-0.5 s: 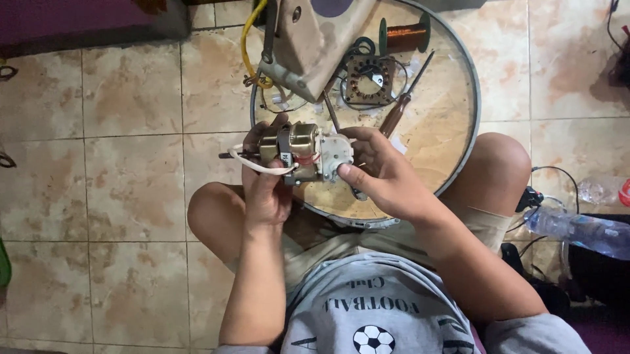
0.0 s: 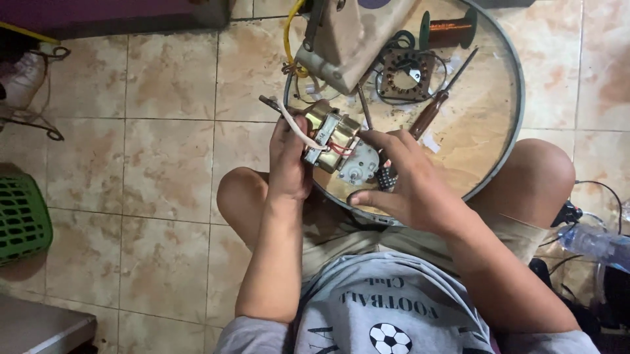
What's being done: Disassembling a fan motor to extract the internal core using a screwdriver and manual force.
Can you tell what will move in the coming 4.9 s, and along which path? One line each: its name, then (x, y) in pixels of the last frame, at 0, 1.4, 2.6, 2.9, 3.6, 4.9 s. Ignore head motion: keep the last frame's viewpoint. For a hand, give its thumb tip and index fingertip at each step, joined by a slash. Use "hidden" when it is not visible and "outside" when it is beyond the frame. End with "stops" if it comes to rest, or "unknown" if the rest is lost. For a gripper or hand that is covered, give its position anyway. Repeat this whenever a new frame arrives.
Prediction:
brass fan motor with white gearbox: (333, 141) (326, 130) (330, 110) (333, 109) (333, 118) (320, 123)
left hand: (300, 118)/(301, 119) (361, 173)/(298, 101) (344, 150)/(297, 104) (322, 137)/(292, 114) (333, 138)/(311, 91) (338, 135)/(300, 104)
right hand: (351, 203)/(366, 132) (355, 192)/(365, 130) (358, 146)/(366, 92) (365, 134)/(361, 84) (370, 119)/(360, 68) (351, 148)/(344, 99)

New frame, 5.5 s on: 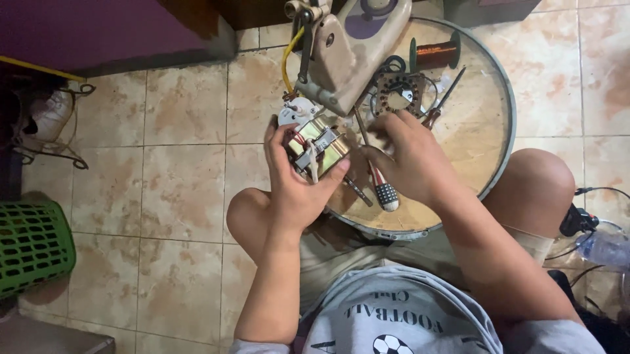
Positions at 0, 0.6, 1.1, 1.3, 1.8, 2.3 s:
brass fan motor with white gearbox: (315, 145) (314, 143) (307, 141) stops
screwdriver with American flag handle: (375, 170) (389, 163) (382, 167) (379, 170) stops
left hand: (352, 163)/(296, 125) (349, 158)/(296, 123) (329, 155)/(300, 119) stops
right hand: (366, 152)/(373, 126) (387, 182)/(396, 154) (400, 191)/(396, 155) (399, 196)/(397, 171) stops

